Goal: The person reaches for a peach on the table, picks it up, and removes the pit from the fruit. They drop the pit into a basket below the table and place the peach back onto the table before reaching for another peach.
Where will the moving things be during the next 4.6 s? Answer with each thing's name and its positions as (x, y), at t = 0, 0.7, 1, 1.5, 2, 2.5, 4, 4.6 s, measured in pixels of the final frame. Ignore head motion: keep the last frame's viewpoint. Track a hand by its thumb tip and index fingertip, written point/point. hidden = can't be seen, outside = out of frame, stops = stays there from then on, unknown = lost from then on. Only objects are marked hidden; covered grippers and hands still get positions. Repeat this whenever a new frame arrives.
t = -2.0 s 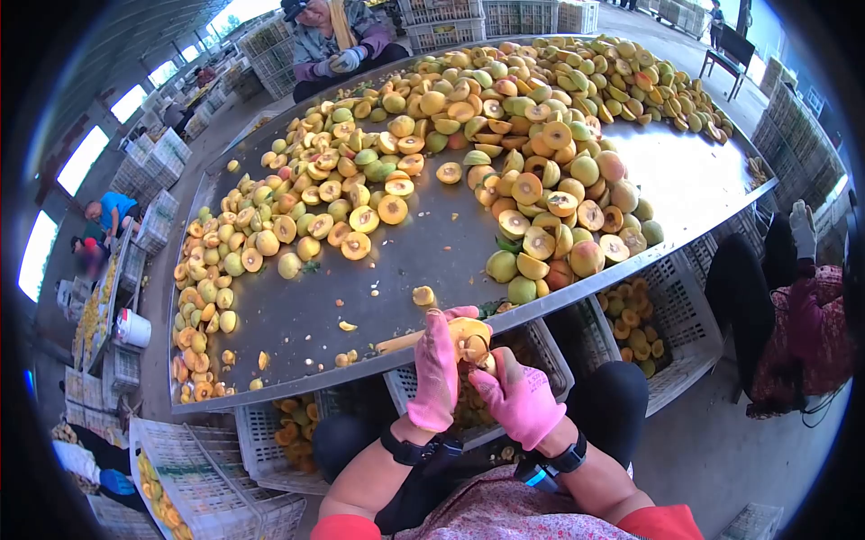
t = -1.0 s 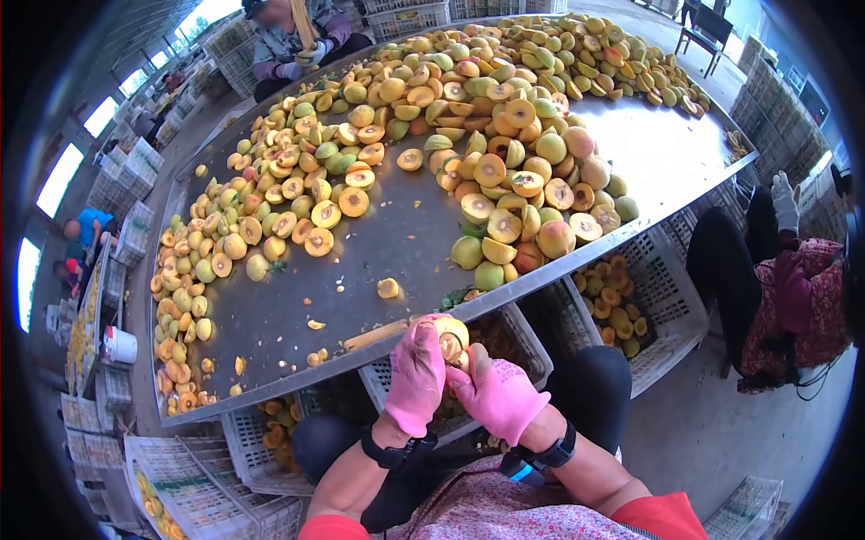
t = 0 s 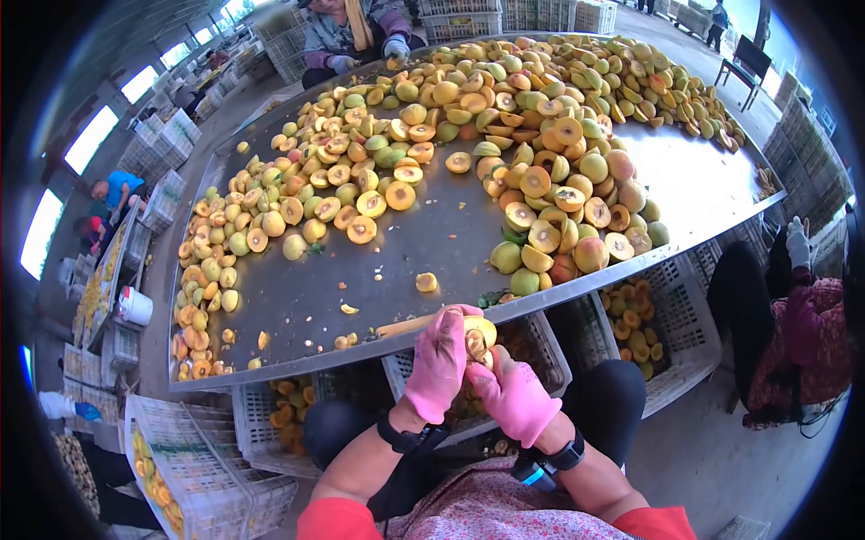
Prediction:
pitting knife with curved blade: (485, 358) (476, 364) (472, 368) (461, 378) (454, 386) (454, 413) (482, 383) (475, 377)
yellow peach half: (477, 336) (465, 341) (461, 345) (453, 357) (458, 369) (381, 373) hidden hidden
green-skinned peach half: (507, 256) (507, 256) (507, 256) (507, 256) (507, 256) (507, 256) (467, 364) (464, 360)
left hand: (455, 313)/(474, 320) (429, 312)/(474, 321) (434, 322)/(468, 325) (415, 312)/(466, 339) (415, 319)/(466, 363) (319, 331)/(372, 343) (425, 337)/(466, 332) (426, 342)/(462, 335)
right hand: (472, 368)/(484, 367) (465, 375)/(475, 373) (458, 377)/(465, 384) (446, 385)/(449, 389) (458, 390)/(463, 424) (444, 446)/(453, 431) (472, 399)/(485, 389) (464, 391)/(478, 388)

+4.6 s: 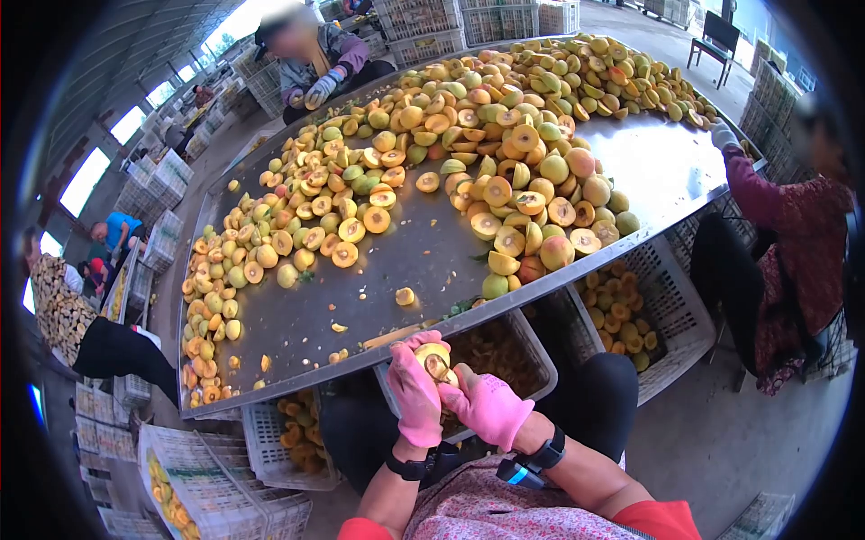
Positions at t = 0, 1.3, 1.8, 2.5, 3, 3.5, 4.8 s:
pitting knife with curved blade: (449, 377) (431, 417) (492, 398) (489, 406) (465, 412) (459, 423) (454, 443)
green-skinned peach half: (432, 360) (425, 394) (276, 396) hidden hidden hidden hidden
yellow peach half: (503, 263) (503, 263) (503, 263) (488, 262) (425, 382) (441, 412) (451, 422)
left hand: (395, 346)/(432, 339) (384, 358)/(440, 375) (286, 377)/(274, 367) (502, 245)/(488, 248) (388, 353)/(435, 357) (389, 390)/(444, 388) (414, 378)/(465, 412)
right hand: (438, 390)/(454, 388) (441, 413)/(444, 448) (481, 419)/(496, 404) (485, 419)/(497, 408) (453, 432)/(474, 419) (446, 440)/(470, 429) (460, 451)/(463, 476)

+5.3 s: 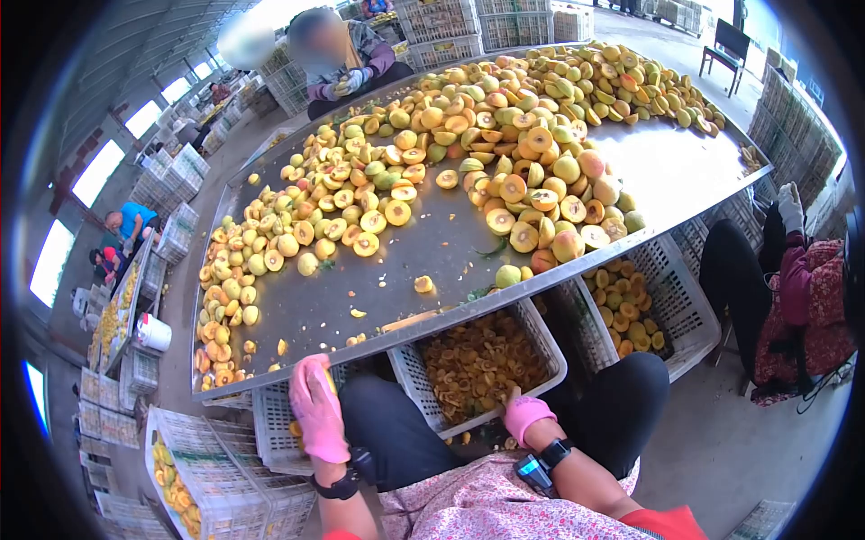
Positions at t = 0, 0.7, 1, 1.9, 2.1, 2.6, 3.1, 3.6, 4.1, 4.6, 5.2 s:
pitting knife with curved blade: (506, 398) hidden hidden (474, 409) (474, 412) (483, 419) (488, 412) (485, 420) (487, 426) (500, 383) (484, 392)
yellow peach half: (365, 244) (373, 244) (374, 252) (458, 393) (458, 395) (475, 396) (483, 392) (486, 396) (463, 379) (279, 346) hidden
left hand: (312, 364)/(320, 362) (383, 254)/(359, 241) (378, 239)/(377, 243) (411, 376)/(466, 368) (415, 378)/(466, 368) (449, 363)/(479, 379) (473, 357)/(488, 378) (462, 359)/(499, 389) (432, 346)/(476, 363) (290, 343)/(281, 334) (359, 258)/(347, 245)
right hand: (505, 410)/(517, 396) (491, 422)/(495, 414) (489, 416)/(496, 410) (463, 426)/(487, 419) (462, 430)/(485, 422) (471, 434)/(482, 435) (476, 427)/(480, 435) (478, 431)/(478, 437) (494, 437)/(485, 460) (496, 397)/(513, 363) (481, 402)/(490, 398)

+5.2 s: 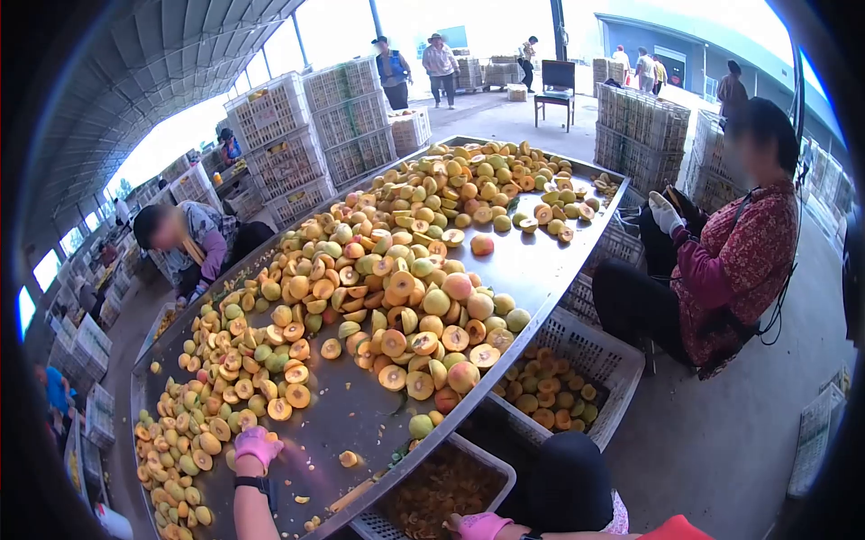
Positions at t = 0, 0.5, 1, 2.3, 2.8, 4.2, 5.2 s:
pitting knife with curved blade: (450, 524) outside outside (461, 533) (457, 534) (462, 538) (453, 517)
yellow peach half: (269, 437) (392, 528) (434, 539) hidden hidden hidden hidden
yellow peach half: (297, 396) (297, 396) (297, 396) (297, 396) (297, 396) (447, 528) outside
left hand: (280, 445)/(264, 434) (351, 519)/(390, 505) outside/(430, 519) outside (292, 427)/(279, 412) (422, 532)/(443, 511) outside/(377, 530)
right hand: (452, 533)/(458, 526) outside/(434, 539) outside outside/(463, 530) outside/(468, 535) outside (451, 529)/(464, 533)

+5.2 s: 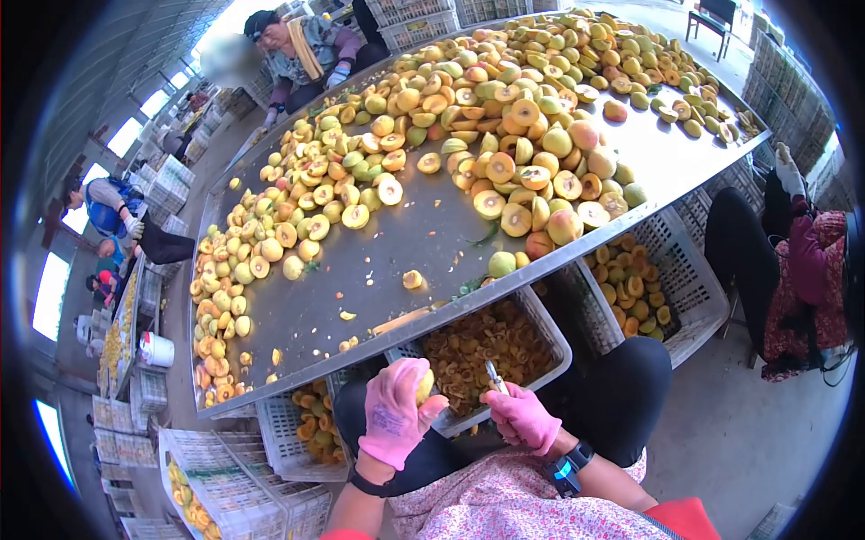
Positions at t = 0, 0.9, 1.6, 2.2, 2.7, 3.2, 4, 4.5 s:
pitting knife with curved blade: (496, 381) (479, 389) (465, 404) (485, 408) (482, 405) (480, 411) (467, 435) (489, 428)
yellow peach half: (355, 216) (361, 224) (449, 384) (473, 388) (462, 390) (468, 397) (466, 418) (464, 376)
left hand: (441, 401)/(412, 366) (374, 237)/(361, 230) (414, 372)/(451, 357) (449, 386)/(471, 360) (429, 358)/(469, 363) (429, 375)/(467, 370) (437, 376)/(484, 417) (423, 346)/(471, 349)
right hand: (488, 394)/(498, 404) (476, 395)/(482, 403) (455, 422)/(472, 407) (476, 419)/(481, 415) (474, 421)/(492, 414) (472, 425)/(483, 411) (477, 440)/(481, 471) (503, 426)/(501, 461)

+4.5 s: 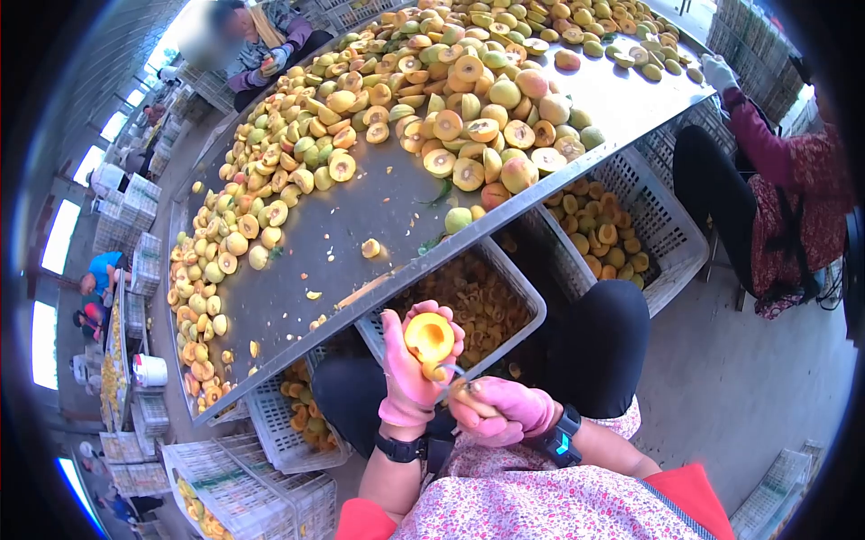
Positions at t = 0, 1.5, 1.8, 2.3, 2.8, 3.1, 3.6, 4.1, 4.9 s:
pitting knife with curved blade: (457, 389) (452, 342) (449, 369) (471, 375) (481, 349) (460, 372) (451, 363) (447, 379) (464, 379)
yellow peach half: (342, 167) (398, 292) (429, 358) (457, 364) (472, 332) (445, 365) (430, 347) (434, 364) (453, 353)
left hand: (381, 311)/(430, 308) (373, 266)/(406, 271) (384, 330)/(434, 329) (424, 325)/(466, 342) (456, 334)/(460, 299) (420, 348)/(455, 337) (380, 328)/(441, 310) (405, 321)/(459, 356) (416, 305)/(463, 342)
right hand: (471, 385)/(475, 423) (447, 359)/(459, 351) (444, 387)/(462, 378) (463, 394)/(483, 389) (475, 368)/(475, 368) (456, 389)/(450, 391) (463, 359)/(460, 396) (457, 379)/(462, 416) (476, 378)/(475, 413)

